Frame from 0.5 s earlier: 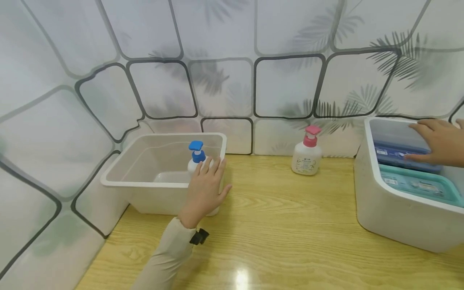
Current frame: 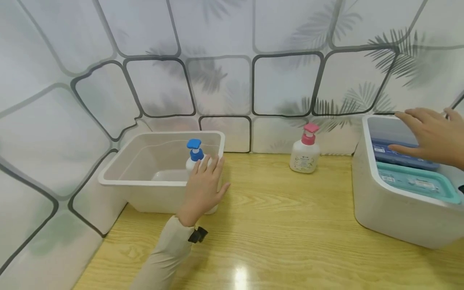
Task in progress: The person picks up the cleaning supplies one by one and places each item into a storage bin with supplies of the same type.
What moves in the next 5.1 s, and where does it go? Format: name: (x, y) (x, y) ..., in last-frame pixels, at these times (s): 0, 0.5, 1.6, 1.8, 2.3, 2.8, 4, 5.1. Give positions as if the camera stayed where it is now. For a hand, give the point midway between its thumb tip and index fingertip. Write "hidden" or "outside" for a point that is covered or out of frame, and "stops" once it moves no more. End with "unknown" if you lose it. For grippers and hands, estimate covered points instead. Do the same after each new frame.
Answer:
right hand: (394, 133) (371, 137) (362, 153) (364, 153) (358, 156) (356, 160) (362, 159) (364, 159)

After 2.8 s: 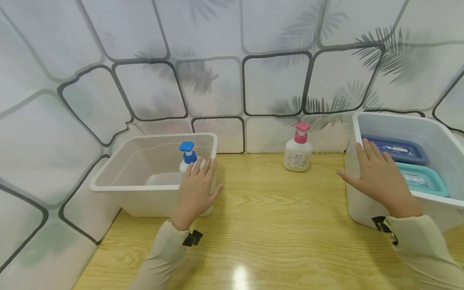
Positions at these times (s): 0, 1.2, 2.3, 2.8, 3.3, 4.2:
left hand: (220, 171) (219, 171) (247, 160) (268, 154) (277, 149) (285, 148)
right hand: (346, 157) (353, 156) stops

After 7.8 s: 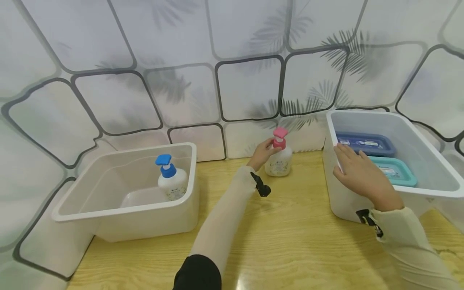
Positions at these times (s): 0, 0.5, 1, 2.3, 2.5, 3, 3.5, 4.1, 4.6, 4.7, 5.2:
white pump bottle with pink top: (278, 156) (277, 160) (277, 165) stops
left hand: (279, 142) (278, 145) (277, 149) (291, 145) stops

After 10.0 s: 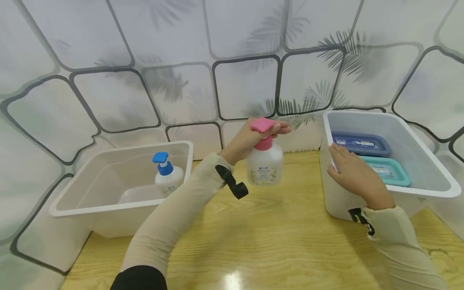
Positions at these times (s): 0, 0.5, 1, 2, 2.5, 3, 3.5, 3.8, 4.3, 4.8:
white pump bottle with pink top: (265, 158) (256, 159) (243, 157) (212, 153) (194, 151) (173, 146) (152, 145) (144, 148) (135, 148) (122, 155)
left hand: (284, 125) (275, 124) (262, 122) (227, 115) (208, 109) (185, 104) (161, 106) (151, 107) (136, 105) (123, 111)

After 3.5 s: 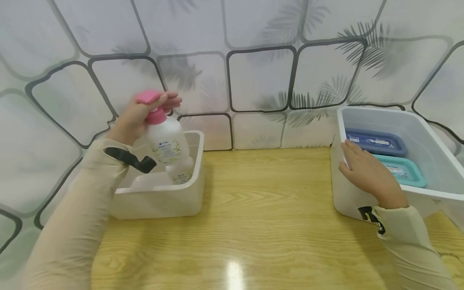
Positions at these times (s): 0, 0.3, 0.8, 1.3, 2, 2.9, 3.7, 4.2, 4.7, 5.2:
white pump bottle with pink top: (166, 135) (158, 137) (149, 137) (137, 143) (133, 148) (137, 151) (143, 157) (145, 159) stops
left hand: (175, 96) (166, 97) (151, 94) (139, 100) (137, 110) (141, 116) (146, 123) (148, 126) (149, 126) (152, 128)

